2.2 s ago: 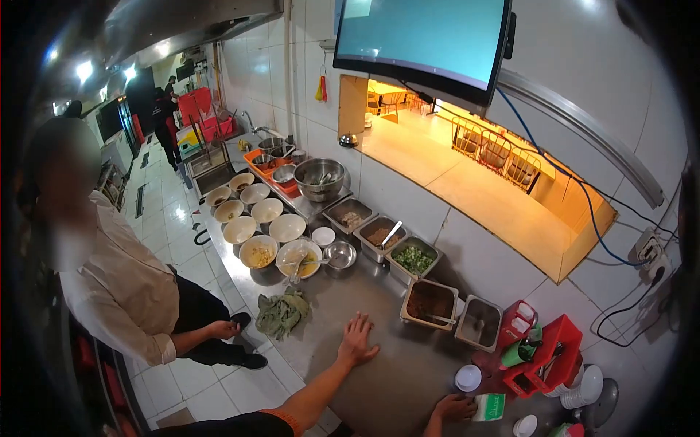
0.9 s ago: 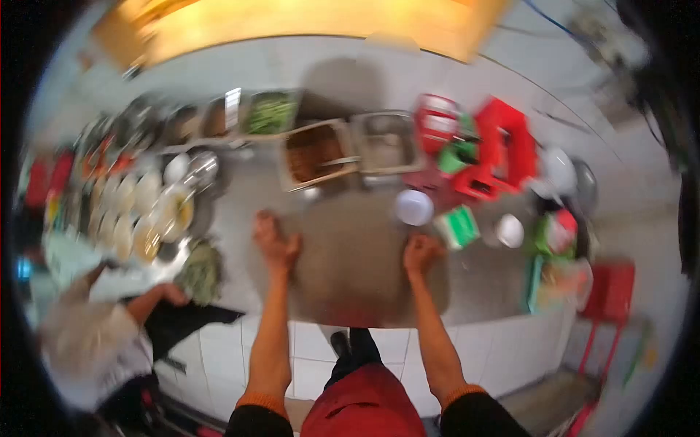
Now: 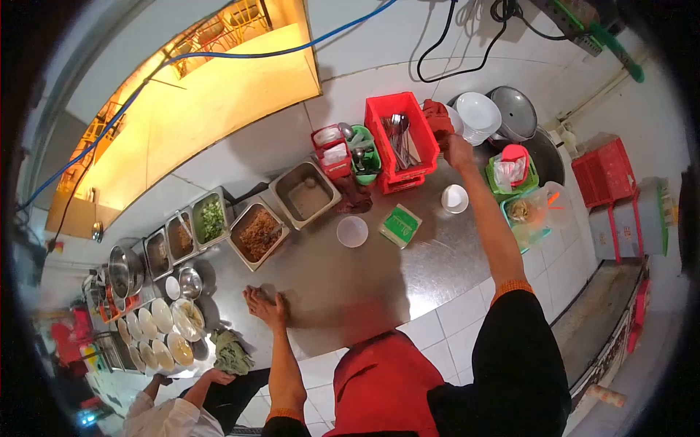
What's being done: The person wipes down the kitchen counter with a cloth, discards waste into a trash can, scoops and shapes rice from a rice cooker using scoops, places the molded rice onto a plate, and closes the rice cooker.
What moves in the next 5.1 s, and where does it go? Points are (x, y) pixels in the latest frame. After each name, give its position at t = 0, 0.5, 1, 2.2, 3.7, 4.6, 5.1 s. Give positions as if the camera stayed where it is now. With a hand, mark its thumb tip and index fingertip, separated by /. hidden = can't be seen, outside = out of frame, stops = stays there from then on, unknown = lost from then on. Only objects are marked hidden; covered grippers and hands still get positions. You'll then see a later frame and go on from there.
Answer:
red cloth: (439, 119) (433, 172) (418, 260) (309, 326) (433, 211) hidden hidden
wide white bowl: (477, 113) (485, 114) (371, 278) (255, 333) (269, 318) stops
left hand: (277, 294)/(255, 288) (288, 298)/(282, 290) (342, 285)/(354, 282) (276, 331)/(276, 319) (393, 391)/(381, 385) (453, 402)/(455, 395) (425, 356)/(430, 354)
right hand: (447, 149)/(442, 142) (478, 123)/(475, 126) (394, 283)/(391, 282) (312, 332)/(306, 326) (450, 241)/(445, 229) (466, 398)/(460, 394) (433, 314)/(430, 312)

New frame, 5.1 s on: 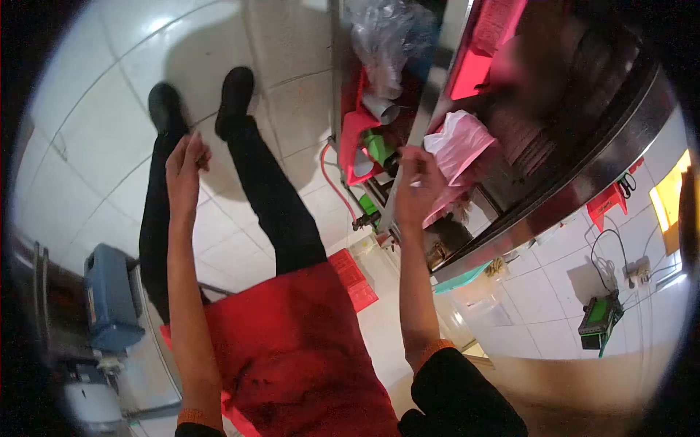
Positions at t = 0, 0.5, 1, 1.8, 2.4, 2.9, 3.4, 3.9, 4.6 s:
cream-white bowl: hidden hidden (565, 115) (496, 209) (546, 240) (530, 235) (570, 254) (650, 141) hidden
small white bowl: hidden hidden hidden (488, 118) (548, 231) (526, 239) (533, 239) stops
left hand: (194, 136)/(203, 153) (227, 125)/(228, 144) (232, 126)/(232, 146) (547, 239)/(465, 184) (581, 270)/(559, 256) (529, 306)/(511, 298) (600, 285)/(581, 278) (664, 163)/(654, 156) unknown
right hand: (410, 157)/(415, 150) (539, 93)/(533, 86) (547, 113)/(545, 102) (491, 223)/(486, 190) (541, 265)/(532, 259) (533, 254)/(535, 247) (568, 279)/(565, 270) (655, 216)/(650, 207) (610, 189)/(608, 189)

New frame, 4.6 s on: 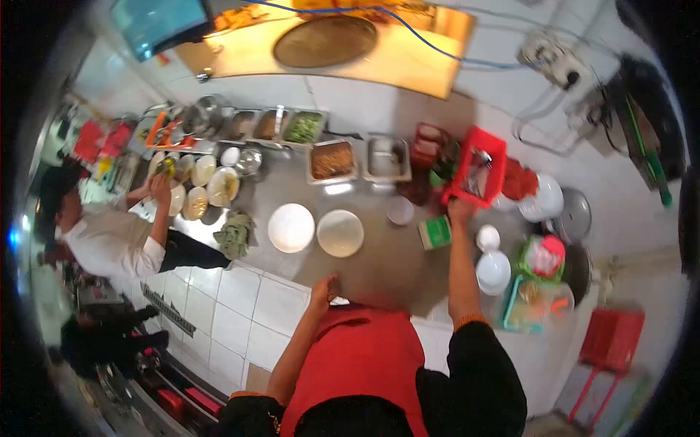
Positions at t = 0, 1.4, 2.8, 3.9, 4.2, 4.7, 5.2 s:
metal spoon: hidden hidden (324, 238) (294, 235) stops
metal spoon: hidden hidden (335, 228) (334, 245) stops
metal fork: hidden hidden hidden hidden hidden (474, 184) (297, 239)
metal fork: hidden hidden hidden hidden hidden (481, 193) (339, 247)
left hand: (331, 276)/(336, 277) (312, 257)/(318, 260) (324, 253)/(330, 260) (307, 276)/(310, 279) (298, 278)/(300, 281) (303, 275)/(306, 279) (301, 237)/(308, 246)
right hand: (452, 193)/(458, 187) (453, 194)/(459, 194) (322, 245)/(318, 258) (482, 169)/(487, 170) (474, 166)/(482, 171) (462, 195)/(463, 197) (324, 246)/(325, 252)

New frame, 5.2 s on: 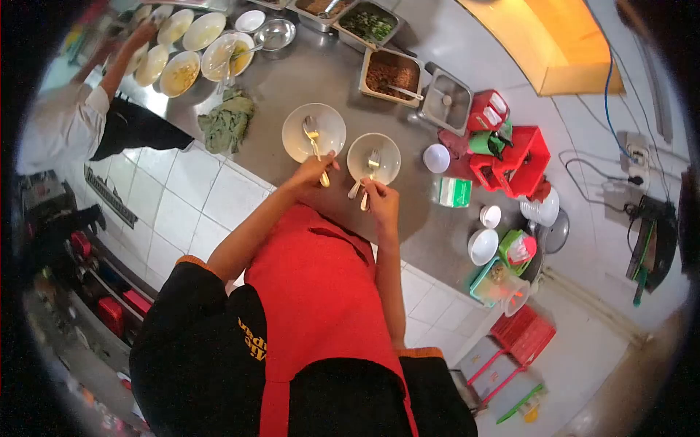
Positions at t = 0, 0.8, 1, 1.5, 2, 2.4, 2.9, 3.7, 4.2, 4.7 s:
small yellow scrap: hidden (319, 205) (323, 208) (297, 299) (277, 365) (280, 412) (260, 415) (295, 392) (308, 392) (313, 394)
left hand: (333, 154)/(337, 167) (324, 181)/(335, 203) (323, 188)/(335, 202) (284, 281)/(295, 279) (275, 363)/(278, 357) (282, 410)/(280, 403) (320, 366)/(323, 363) (327, 378)/(329, 372) (333, 384)/(332, 377) (335, 377)/(335, 370)
right hand: (368, 179)/(363, 184) (350, 198)/(358, 195) (337, 214)/(339, 207) (301, 304)/(291, 296) (279, 372)/(274, 369) (280, 413)/(280, 412) (261, 414)/(262, 414) (295, 392)/(295, 390) (308, 393)/(309, 392) (315, 395)/(314, 394)

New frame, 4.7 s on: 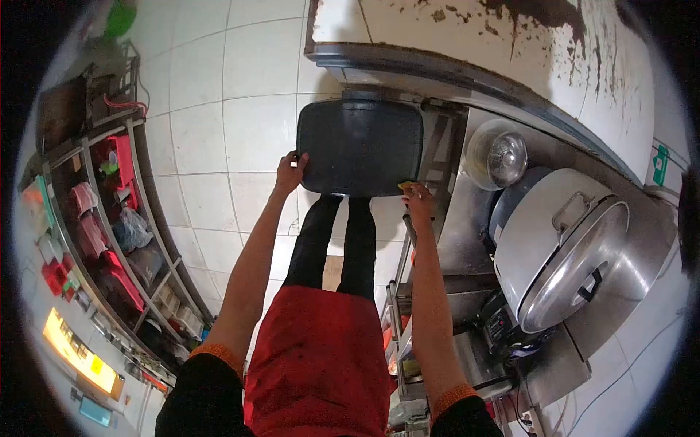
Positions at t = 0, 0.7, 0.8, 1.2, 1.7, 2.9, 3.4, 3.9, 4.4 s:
small yellow scrap: (406, 187) (442, 152) (446, 138) (408, 121) (397, 131) hidden hidden hidden hidden
blue lidded trash can: (360, 146) (359, 138) (359, 137) (358, 132) (348, 135) (357, 134) (361, 151) (367, 149) (371, 151)
left hand: (307, 155)/(299, 154) (293, 100)/(294, 103) (293, 91)/(299, 91) (287, 91)/(301, 81) (284, 97)/(301, 82) (306, 116)/(290, 132) (299, 119)/(308, 108) (297, 117)/(310, 110) (302, 99)/(294, 135)
right hand: (406, 184)/(409, 178) (451, 151)/(446, 152) (452, 139)/(452, 141) (418, 118)/(422, 114) (409, 127)/(410, 122) (404, 172)/(400, 174) (417, 154)/(413, 156) (425, 127)/(421, 124) (404, 193)/(409, 176)

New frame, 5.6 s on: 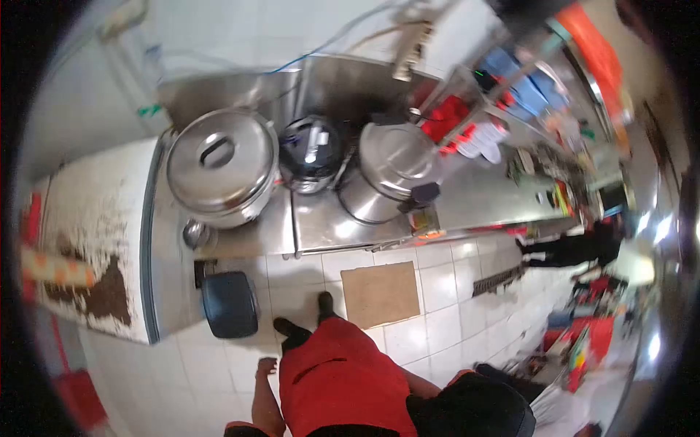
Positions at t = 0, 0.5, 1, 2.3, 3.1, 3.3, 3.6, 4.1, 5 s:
white plate: hidden (488, 125) (488, 125) (494, 136) (515, 135) (521, 137) (519, 156) (490, 185) (496, 182)
pink plastic scoop: hidden hidden (507, 130) hidden hidden (526, 134) (525, 145) (491, 176) (494, 175)
cream rice paddle: hidden hidden hidden hidden hidden (517, 136) (521, 148) (490, 174) (497, 170)
green cloth: (513, 169) (513, 169) (513, 169) (513, 169) (497, 184) (499, 183) (497, 185) (500, 184) (514, 195)
left hand: (275, 358)/(277, 359) (311, 311)/(309, 312) (438, 298)/(433, 299) (512, 139)/(508, 135) (522, 145)/(524, 139) (527, 151)/(526, 146) (522, 174)/(523, 170) (493, 202)/(494, 195) (521, 191)/(520, 188)
right hand: (361, 355)/(362, 356) (408, 357)/(407, 359) (453, 322)/(446, 324) (523, 179)/(522, 178) (504, 191)/(505, 189) (505, 190)/(506, 188) (504, 191)/(505, 187) (507, 188)/(507, 185) (522, 190)/(519, 189)

